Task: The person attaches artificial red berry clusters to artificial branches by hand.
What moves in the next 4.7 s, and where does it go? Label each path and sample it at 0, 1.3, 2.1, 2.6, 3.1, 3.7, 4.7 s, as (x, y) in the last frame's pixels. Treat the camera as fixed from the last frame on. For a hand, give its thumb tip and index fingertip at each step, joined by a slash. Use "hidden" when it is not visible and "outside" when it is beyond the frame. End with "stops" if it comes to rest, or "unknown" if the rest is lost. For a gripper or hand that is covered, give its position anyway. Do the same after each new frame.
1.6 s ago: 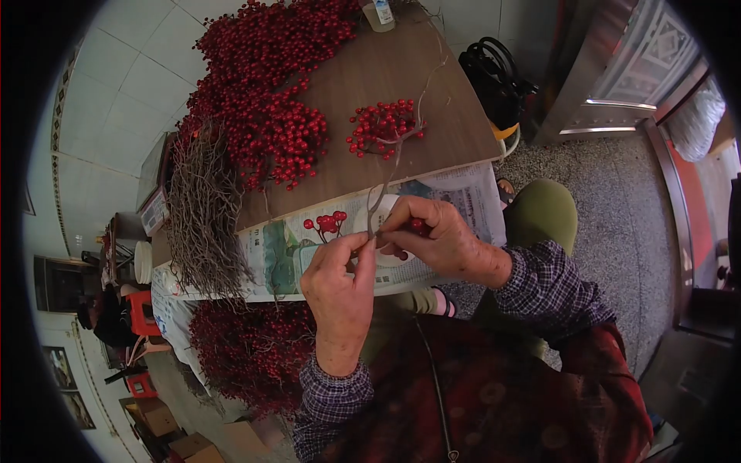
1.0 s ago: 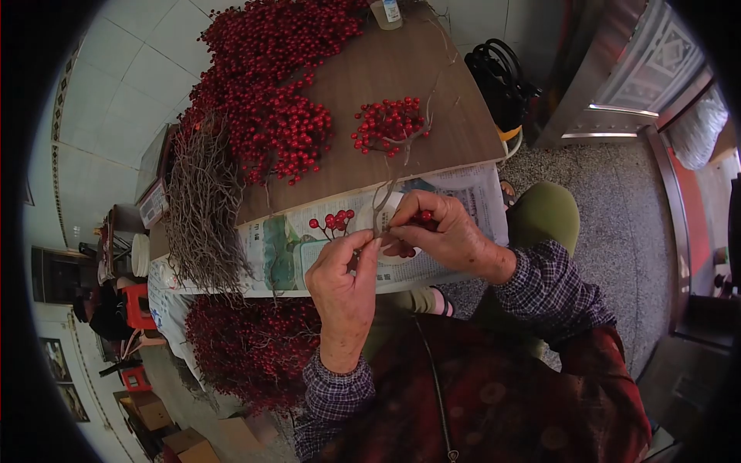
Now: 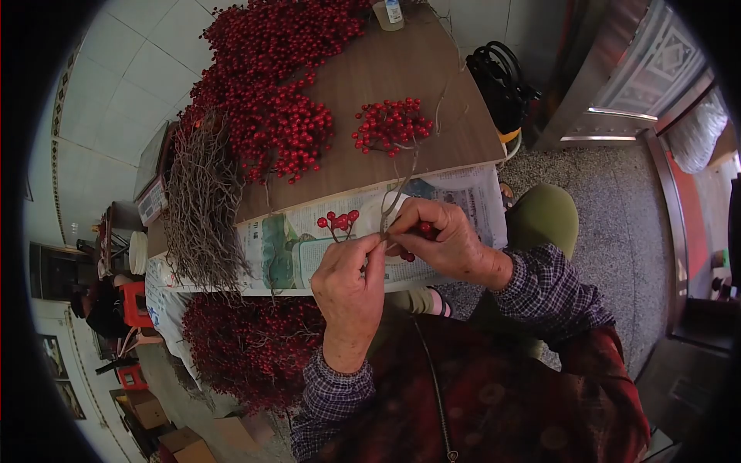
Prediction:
brown branch with red berries: (383, 231) (324, 298) (303, 289) (303, 273) (358, 219) (359, 216) (334, 220)
red berry cluster: hidden hidden (370, 69) (395, 92) (482, 153) (473, 158) (413, 211)
small bunch of red berry clusters: (391, 125) (391, 125) (379, 110) (386, 119) stops
left hand: (379, 246)/(374, 238) (330, 312)/(330, 306) (312, 303)/(314, 306) (312, 280)/(316, 284) (362, 222)/(358, 224) (361, 224)/(354, 226) (355, 232)/(355, 238)
right hand: (397, 241)/(396, 237) (317, 300)/(325, 302) (372, 84)/(387, 79) (386, 98)/(402, 108) (461, 150)/(465, 149) (455, 165)/(456, 150) (391, 226)/(383, 221)

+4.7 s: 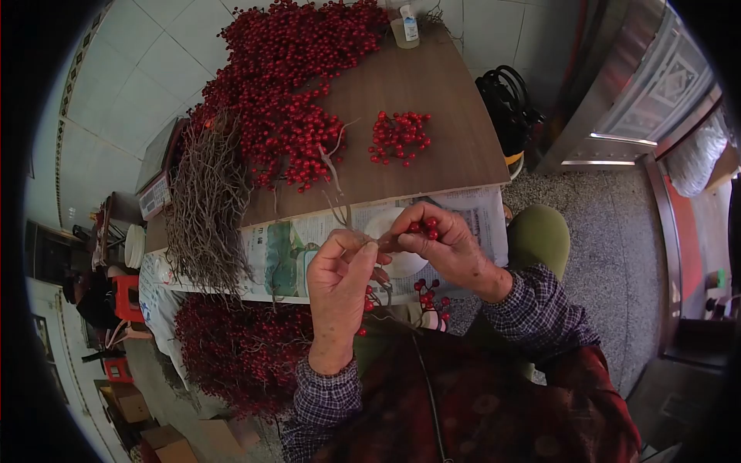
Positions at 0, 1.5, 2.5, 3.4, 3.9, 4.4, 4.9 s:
brown branch with red berries: (351, 231) (362, 231) (353, 324) (333, 326) (334, 322) (335, 321) (327, 326)
left hand: (371, 245)/(370, 251) (381, 246)/(375, 250) (354, 323)/(358, 298) (336, 336)/(333, 327) (346, 331)/(344, 321) (344, 338)/(342, 328) (338, 338)/(334, 331)
right hand: (403, 241)/(397, 236) (400, 234)/(398, 232) (373, 317)/(366, 311) (338, 331)/(333, 310) (352, 327)/(348, 307) (394, 139)/(392, 126) (386, 145)/(394, 130)

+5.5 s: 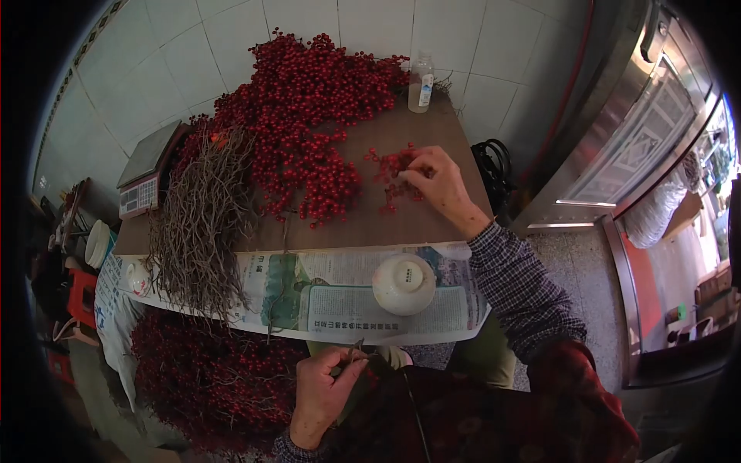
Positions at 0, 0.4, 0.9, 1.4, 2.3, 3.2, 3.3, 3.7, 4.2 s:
brown branch with red berries: (353, 351) (343, 354) (349, 323) (387, 266) (399, 259) (388, 266) (395, 266) (399, 292) (400, 305)
red berry cluster: hidden (399, 160) (438, 228) (486, 239) (475, 255) (469, 259) (469, 262) (462, 268) (456, 277)
small bunch of red berry clusters: (394, 174) (393, 193) stops
left hand: (361, 362)/(358, 355) (353, 365)/(350, 358) (364, 323)/(363, 321) (400, 270)/(398, 272) (403, 270)/(392, 271) (404, 273)/(395, 278) (411, 273)/(406, 279) (416, 295)/(418, 298) (420, 304)/(422, 309)
right hand: (404, 175)/(414, 170) (401, 168)/(412, 168) (435, 223)/(445, 224) (470, 237)/(473, 234) (458, 258)/(461, 255) (452, 267)/(453, 260) (451, 272)/(452, 268) (451, 275)/(444, 279) (442, 286)/(440, 294)

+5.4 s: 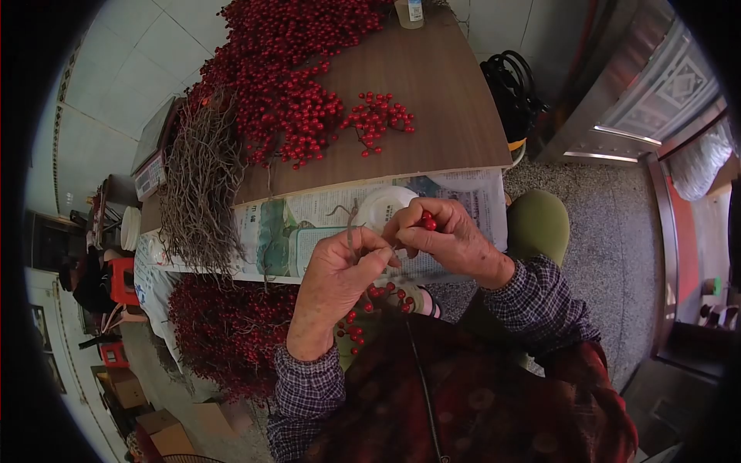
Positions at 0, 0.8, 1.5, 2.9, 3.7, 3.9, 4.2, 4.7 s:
brown branch with red berries: (355, 255) (291, 291) (263, 293) (267, 308) hidden hidden hidden hidden
red berry cluster: (426, 221) (204, 194) (178, 238) hidden hidden hidden hidden hidden
left hand: (383, 255)/(390, 257) (219, 240)/(234, 241) (214, 325)/(230, 308) (293, 324)/(271, 315) (266, 307)/(253, 298) (270, 255)/(258, 248) (264, 261)/(260, 256) (276, 267)/(279, 262)
right hand: (405, 235)/(409, 240) (403, 272)/(392, 255) (314, 330)/(325, 323) (314, 350)/(315, 343) (345, 327)/(337, 321) (351, 329)/(342, 322) (354, 338)/(346, 329) (342, 321)/(337, 306)

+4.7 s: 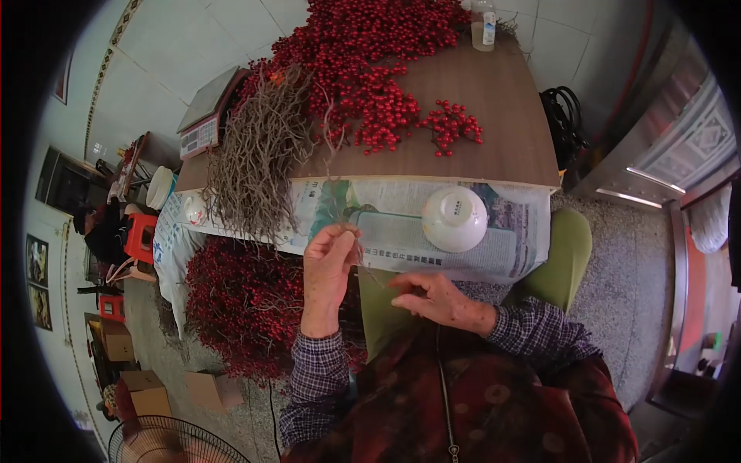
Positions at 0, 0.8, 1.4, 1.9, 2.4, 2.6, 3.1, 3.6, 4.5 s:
bare brown branch: (339, 214) (397, 202) (348, 187) (359, 139) (428, 85) (430, 86) (363, 101) (391, 111) (464, 187)
red berry cluster: hidden hidden hidden hidden hidden hidden (418, 130) (473, 160) (491, 202)
left hand: (347, 237)/(351, 233) (414, 247)/(433, 229) (403, 246)/(408, 242) (400, 214)/(403, 213) (434, 129)/(437, 128) (438, 128)/(440, 129) (398, 128)/(400, 129) (436, 164)/(439, 163) (448, 202)/(441, 200)
right hand: (398, 300)/(393, 286) (427, 258)/(420, 266) (479, 196)/(474, 195) (465, 121)/(464, 111) (464, 142)/(462, 133) (459, 148)/(457, 139) (471, 135)/(468, 119) (452, 170)/(448, 144) (492, 208)/(491, 199)

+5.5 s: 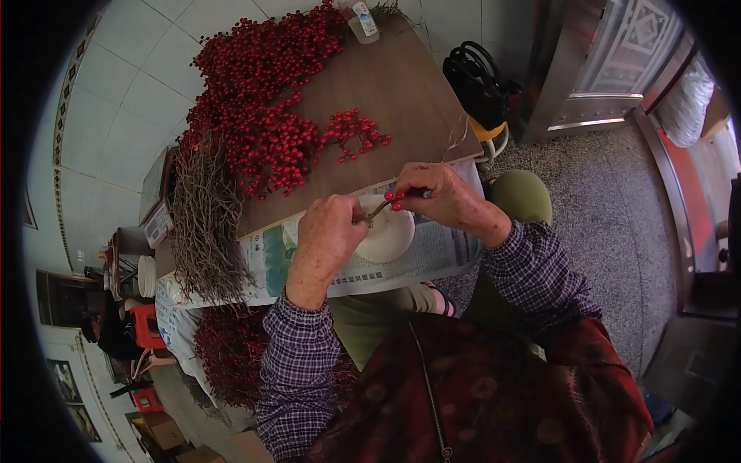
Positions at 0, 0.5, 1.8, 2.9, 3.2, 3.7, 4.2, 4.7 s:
bare brown branch: (382, 205) (351, 179) (353, 189) (359, 198) (361, 196) (357, 187) (359, 184) (355, 172)
red berry cluster: (396, 200) (399, 190) (376, 192) (373, 197) (373, 195) (372, 192) (374, 194) (367, 206)
left hand: (355, 222)/(354, 216) (344, 221)/(334, 225) (351, 231)/(351, 230) (358, 236)/(359, 236) (362, 235)/(362, 237) (356, 232)/(358, 232) (356, 231)/(359, 228) (350, 233)/(352, 231)
right hand: (401, 207)/(397, 200) (389, 210)/(385, 202) (369, 215)/(363, 219) (375, 220)/(371, 221) (376, 221)/(368, 219) (367, 220)/(367, 219) (370, 222)/(364, 216) (373, 213)/(362, 207)

